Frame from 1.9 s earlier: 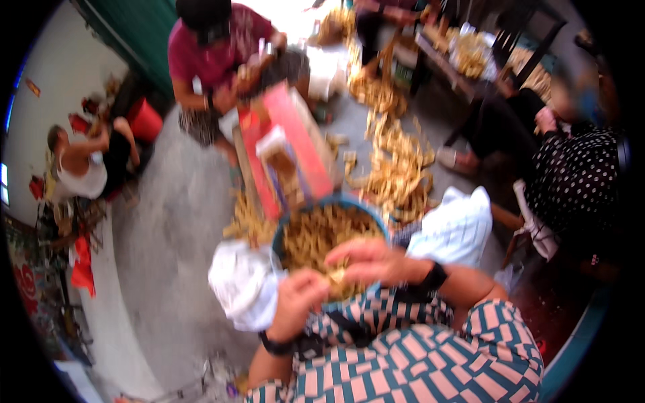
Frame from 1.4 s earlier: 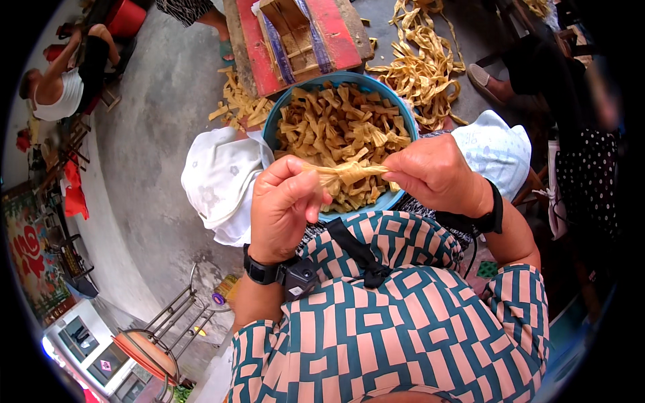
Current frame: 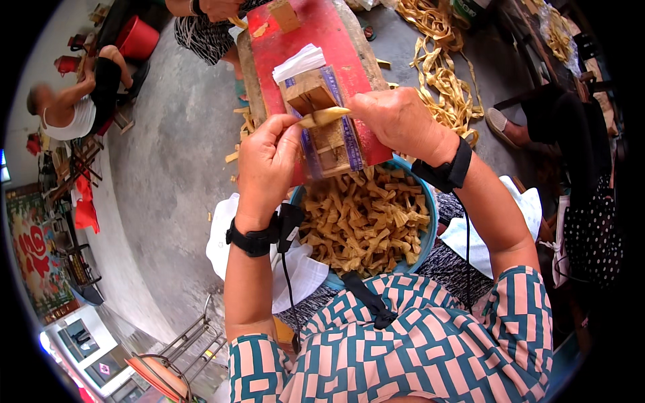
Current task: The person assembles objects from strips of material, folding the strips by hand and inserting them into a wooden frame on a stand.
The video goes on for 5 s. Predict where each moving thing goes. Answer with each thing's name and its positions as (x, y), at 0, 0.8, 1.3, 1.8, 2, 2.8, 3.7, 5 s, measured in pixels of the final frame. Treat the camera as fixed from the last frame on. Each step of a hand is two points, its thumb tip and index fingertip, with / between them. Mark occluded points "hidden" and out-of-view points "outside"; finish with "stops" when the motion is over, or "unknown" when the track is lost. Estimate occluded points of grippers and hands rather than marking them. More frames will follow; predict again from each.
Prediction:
tan tofu skin strip: (329, 116) (388, 171) (369, 217) (374, 278) (376, 256) (371, 247) (355, 252) (374, 284)
left hand: (289, 126)/(292, 122) (337, 175)/(338, 167) (352, 222)/(350, 221) (357, 271)/(361, 266) (350, 258)/(349, 243) (345, 235)/(343, 230) (359, 255)/(356, 253) (357, 291)/(359, 298)
right hand: (364, 109)/(366, 107) (395, 183)/(394, 177) (367, 227)/(368, 227) (379, 271)/(374, 265) (383, 254)/(378, 246) (380, 244)/(374, 237) (367, 250)/(366, 243) (386, 273)/(373, 264)

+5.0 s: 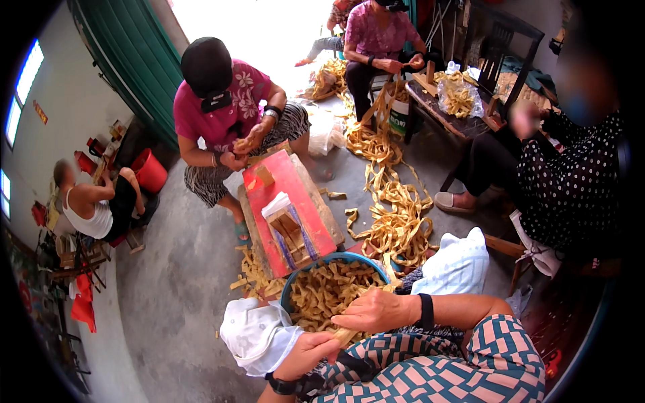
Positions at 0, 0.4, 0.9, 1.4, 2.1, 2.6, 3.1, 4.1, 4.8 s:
tan tofu skin strip: (345, 333) (311, 319) (336, 313) (341, 310) (339, 317) (340, 309) (347, 315) (319, 292) (323, 304)
left hand: (334, 342)/(338, 350) (308, 355)/(320, 345) (343, 332)/(342, 325) (323, 324)/(324, 315) (313, 324)/(318, 331) (330, 319)/(326, 306) (334, 326)/(330, 320) (298, 288)/(311, 289) (341, 332)/(330, 321)
right hand: (350, 323)/(336, 314) (341, 323)/(336, 319) (341, 313)/(342, 322) (344, 311)/(337, 308) (361, 305)/(347, 291) (362, 310)/(357, 306) (368, 308)/(368, 305) (332, 278)/(320, 273) (336, 313)/(338, 323)

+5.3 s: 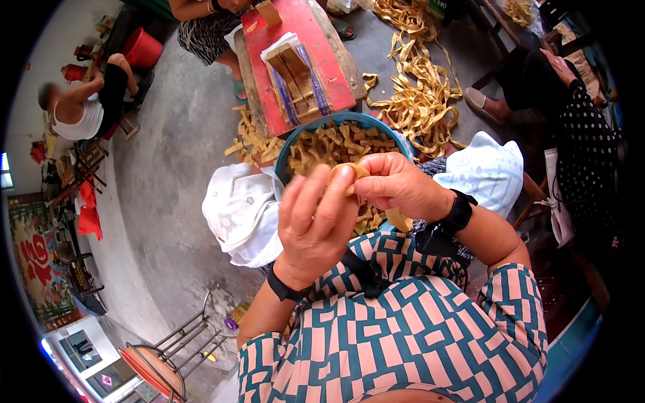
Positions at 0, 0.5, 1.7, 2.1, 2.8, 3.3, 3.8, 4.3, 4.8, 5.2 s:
tan tofu skin strip: (353, 175) (359, 185) (354, 197) (354, 197) (348, 78) (334, 173) (340, 179) (330, 156) (347, 173) (343, 180)
left hand: (349, 205)/(352, 195) (345, 216)/(348, 208) (348, 214)/(351, 190) (336, 205)/(335, 196) (279, 121)/(280, 118) (312, 183)/(319, 198) (346, 216)/(343, 206) (324, 179)/(328, 168) (340, 199)/(341, 190) (340, 196)/(339, 191)
right hand: (355, 178)/(347, 186) (359, 187)/(351, 171) (369, 204)/(371, 198) (378, 195)/(379, 191) (365, 83)/(359, 76) (358, 156)/(343, 143) (354, 187)/(358, 211) (336, 160)/(329, 170) (350, 174)/(340, 156) (350, 190)/(327, 164)

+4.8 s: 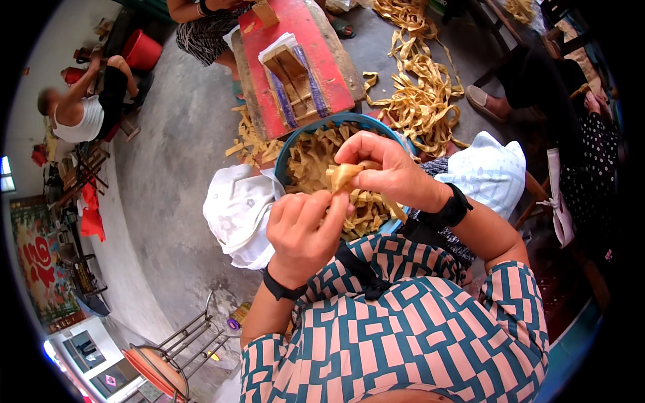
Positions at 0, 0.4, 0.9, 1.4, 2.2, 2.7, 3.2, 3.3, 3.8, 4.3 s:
tan tofu skin strip: (345, 177) (341, 184) (332, 188) (348, 189) (292, 78) (330, 131) (310, 178) (299, 187) (349, 181) (352, 186)
left hand: (338, 204)/(339, 196) (338, 201)/(337, 195) (297, 182)/(298, 185) (340, 202)/(341, 172) (270, 90)/(273, 91) (288, 137)/(290, 129) (262, 211)/(288, 212) (304, 225)/(316, 210) (352, 212)/(349, 207) (328, 197)/(338, 184)
right hand: (348, 179)/(337, 161) (348, 195)/(324, 169) (358, 186)/(348, 167) (369, 191)/(372, 187) (321, 69)/(323, 66) (352, 124)/(340, 114) (359, 162)/(348, 152) (350, 184)/(345, 188) (351, 187)/(348, 200) (361, 187)/(353, 182)

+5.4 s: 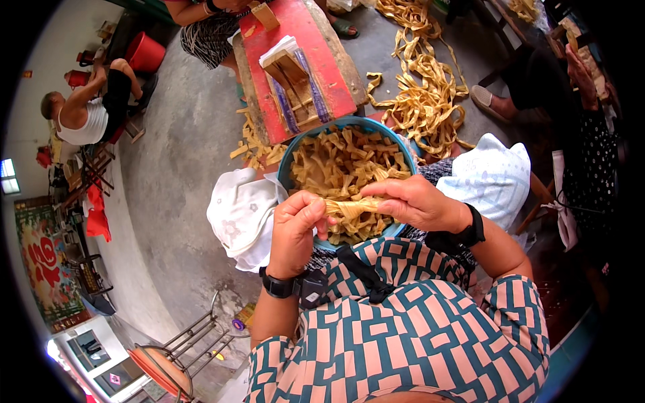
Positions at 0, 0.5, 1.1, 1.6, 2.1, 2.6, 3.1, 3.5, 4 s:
tan tofu skin strip: (352, 209) (359, 220) (306, 103) (356, 118) hidden hidden hidden hidden hidden
small tofu skin knot: hidden hidden hidden hidden hidden (345, 202) (353, 245) (356, 265) hidden
left hand: (317, 202)/(324, 212) (351, 230)/(347, 224) (286, 117)/(289, 119) (287, 159)/(287, 154) (315, 215)/(313, 208) (313, 216)/(311, 207) (347, 252)/(343, 251) (355, 269)/(346, 272) (315, 224)/(302, 200)
right hand: (377, 207)/(366, 196) (378, 217)/(387, 216) (335, 93)/(338, 93) (370, 118)/(376, 117) (312, 161)/(298, 143) (357, 199)/(356, 194) (353, 249)/(354, 237) (367, 261)/(371, 253) (332, 199)/(313, 177)

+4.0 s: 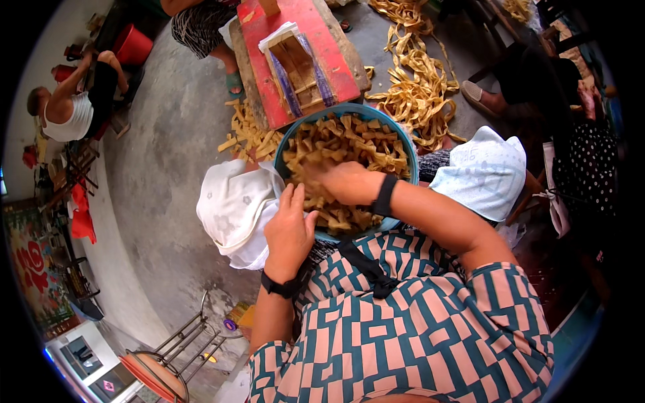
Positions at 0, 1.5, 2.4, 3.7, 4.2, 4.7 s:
long tan tofu skin strip: hidden (403, 126) (508, 71) (397, 170) (371, 254) (375, 212)
left hand: (314, 214)/(301, 189) (230, 220)/(230, 216) (365, 166)/(374, 143) (363, 234)/(373, 232) (335, 309)/(347, 308) (370, 235)/(382, 221)
right hand: (329, 189)/(309, 167) (402, 138)/(400, 138) (544, 143)/(551, 138) (388, 240)/(367, 208) (399, 210)/(388, 198) (381, 218)/(381, 232)

